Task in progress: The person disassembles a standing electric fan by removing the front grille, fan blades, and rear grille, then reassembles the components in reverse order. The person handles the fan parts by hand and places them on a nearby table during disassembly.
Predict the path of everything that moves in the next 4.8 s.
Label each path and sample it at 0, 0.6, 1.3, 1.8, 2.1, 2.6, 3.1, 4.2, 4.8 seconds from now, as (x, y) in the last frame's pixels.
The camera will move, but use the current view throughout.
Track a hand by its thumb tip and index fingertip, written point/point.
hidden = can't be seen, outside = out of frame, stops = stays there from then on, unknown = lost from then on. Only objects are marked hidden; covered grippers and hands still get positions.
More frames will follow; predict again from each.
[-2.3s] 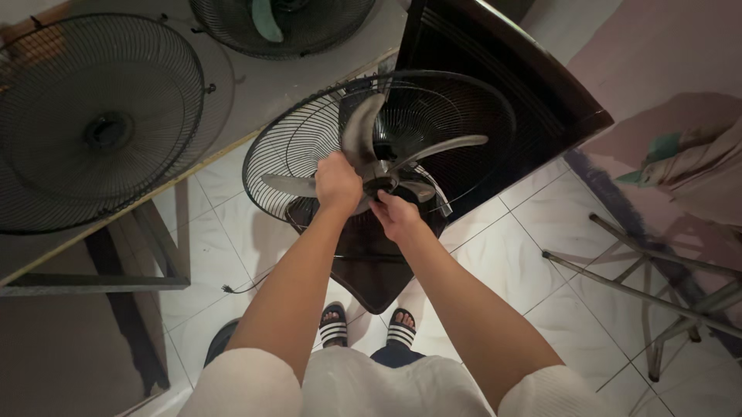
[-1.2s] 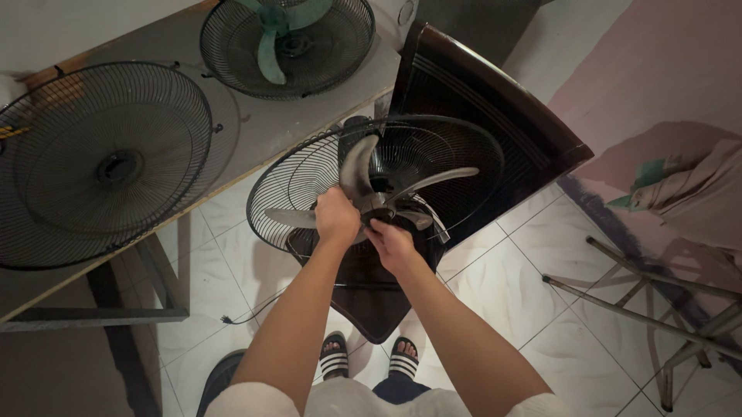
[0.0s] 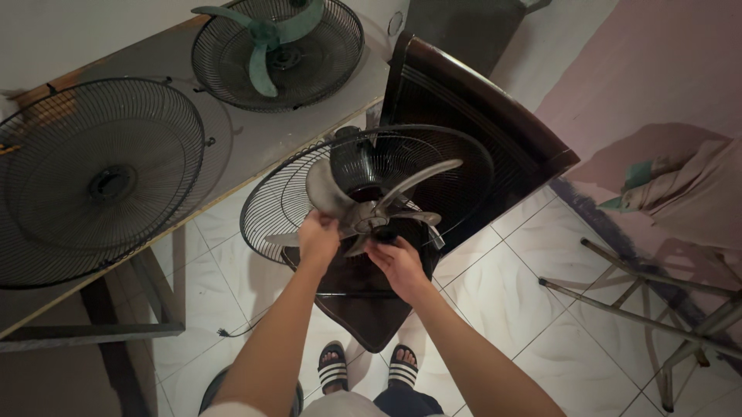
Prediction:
black round blade cap: (384, 234) (344, 248) (314, 249) (224, 226) (240, 202) (249, 189) (258, 169) (234, 159) (235, 156)
left hand: (335, 222)/(333, 220) (349, 263)/(334, 229) (332, 261)/(302, 237) (244, 233)/(209, 215) (250, 213)/(238, 199) (246, 204)/(236, 180) (267, 170)/(244, 155) (248, 192)/(226, 163) (252, 179)/(237, 155)
right hand: (383, 244)/(377, 235) (350, 244)/(343, 246) (329, 236)/(318, 241) (340, 240)/(326, 241) (322, 244)/(315, 244) (216, 229)/(213, 229) (208, 139)/(215, 138) (216, 138)/(225, 133) (227, 131)/(236, 126)

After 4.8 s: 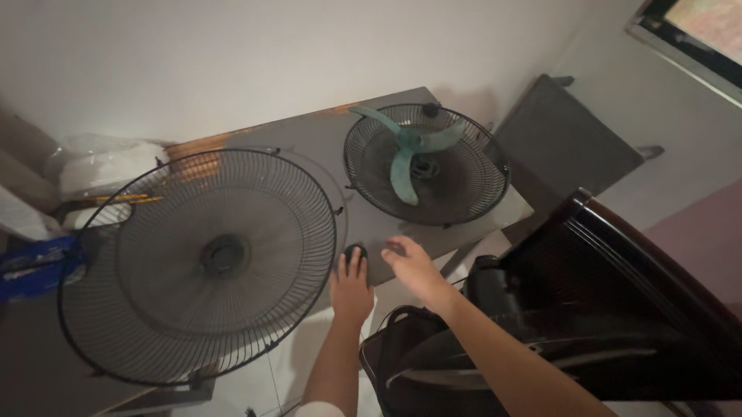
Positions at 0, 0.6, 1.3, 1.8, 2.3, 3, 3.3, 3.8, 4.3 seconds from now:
black round blade cap: (355, 254) (366, 264) (383, 280) stops
grey five-blade fan propeller: (475, 376) (475, 376) (475, 376) (475, 376) (515, 365) (500, 359) (502, 358) (497, 356) (498, 351)
left hand: (370, 285)/(361, 256) (369, 258)/(361, 238) outside outside outside outside/(652, 371) outside/(634, 353) outside/(644, 363) outside/(639, 366)
right hand: (386, 250)/(388, 240) (402, 259)/(405, 234) outside outside outside/(562, 385) (507, 391)/(563, 369) (509, 390)/(562, 370) (508, 392)/(558, 369) (511, 389)/(549, 369)

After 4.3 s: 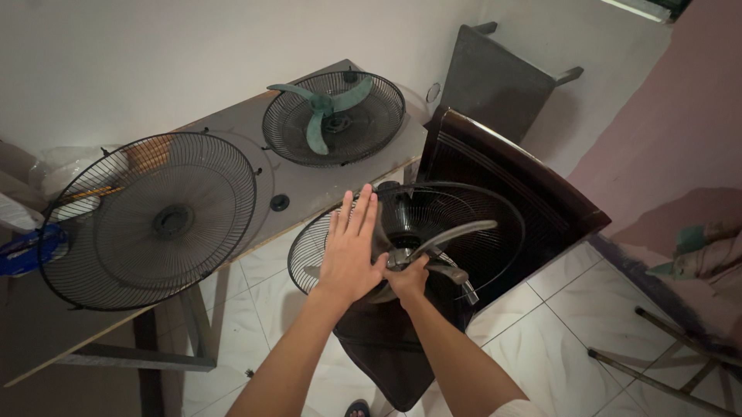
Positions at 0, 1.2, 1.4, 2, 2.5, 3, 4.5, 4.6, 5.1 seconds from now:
grey five-blade fan propeller: (400, 258) (401, 325) (341, 350) (161, 281) (128, 218) (123, 181) (137, 198) stops
left hand: (385, 259)/(370, 195) (284, 334)/(301, 293) outside/(229, 364) outside/(16, 368) outside/(60, 285) (73, 223)/(65, 248) (89, 210)/(78, 203) (91, 216)/(83, 206) (196, 278)/(193, 260)
right hand: (378, 267)/(419, 256) (390, 355)/(419, 296) (339, 391)/(351, 315) (141, 343)/(118, 261) (122, 257)/(104, 188) (118, 201)/(107, 153) (121, 188)/(130, 150) (130, 190)/(141, 152) (249, 249)/(275, 208)

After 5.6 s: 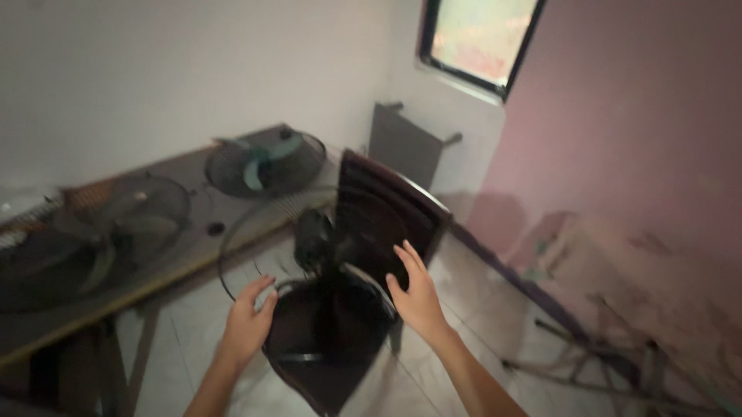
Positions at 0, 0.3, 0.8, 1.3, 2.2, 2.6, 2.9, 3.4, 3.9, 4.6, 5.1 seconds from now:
black grille lock nut: (318, 257) (318, 257) (318, 257) (318, 257) (330, 258) (331, 263) (332, 261) (332, 261) (330, 256) stops
left hand: (273, 292)/(271, 277) (301, 305)/(298, 290) (284, 270)/(284, 258) (288, 261)/(289, 252) (318, 212)/(317, 183) (314, 223)/(316, 186) (313, 222)/(315, 187) (308, 222)/(316, 189) (312, 222)/(315, 189) (315, 224)/(317, 188) (317, 221)/(319, 181)
right hand: (389, 276)/(396, 246) (412, 297)/(415, 266) (361, 265)/(365, 242) (336, 274)/(343, 260) (322, 269)/(326, 279) (321, 269)/(317, 273) (318, 267)/(321, 271) (313, 264)/(321, 269) (313, 264)/(323, 277) (315, 249)/(320, 271) (315, 271)/(333, 265)

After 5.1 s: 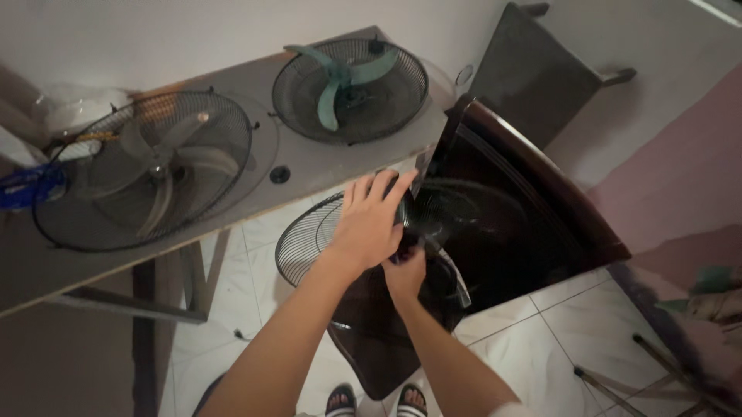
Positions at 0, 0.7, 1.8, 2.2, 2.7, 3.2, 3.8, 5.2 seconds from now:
right hand: (383, 254)/(407, 249) (402, 246)/(390, 250) (402, 245)/(394, 250) (402, 240)/(394, 246) (401, 241)/(392, 247) (406, 239)/(399, 246) (414, 242)/(395, 251) (407, 242)/(397, 248)

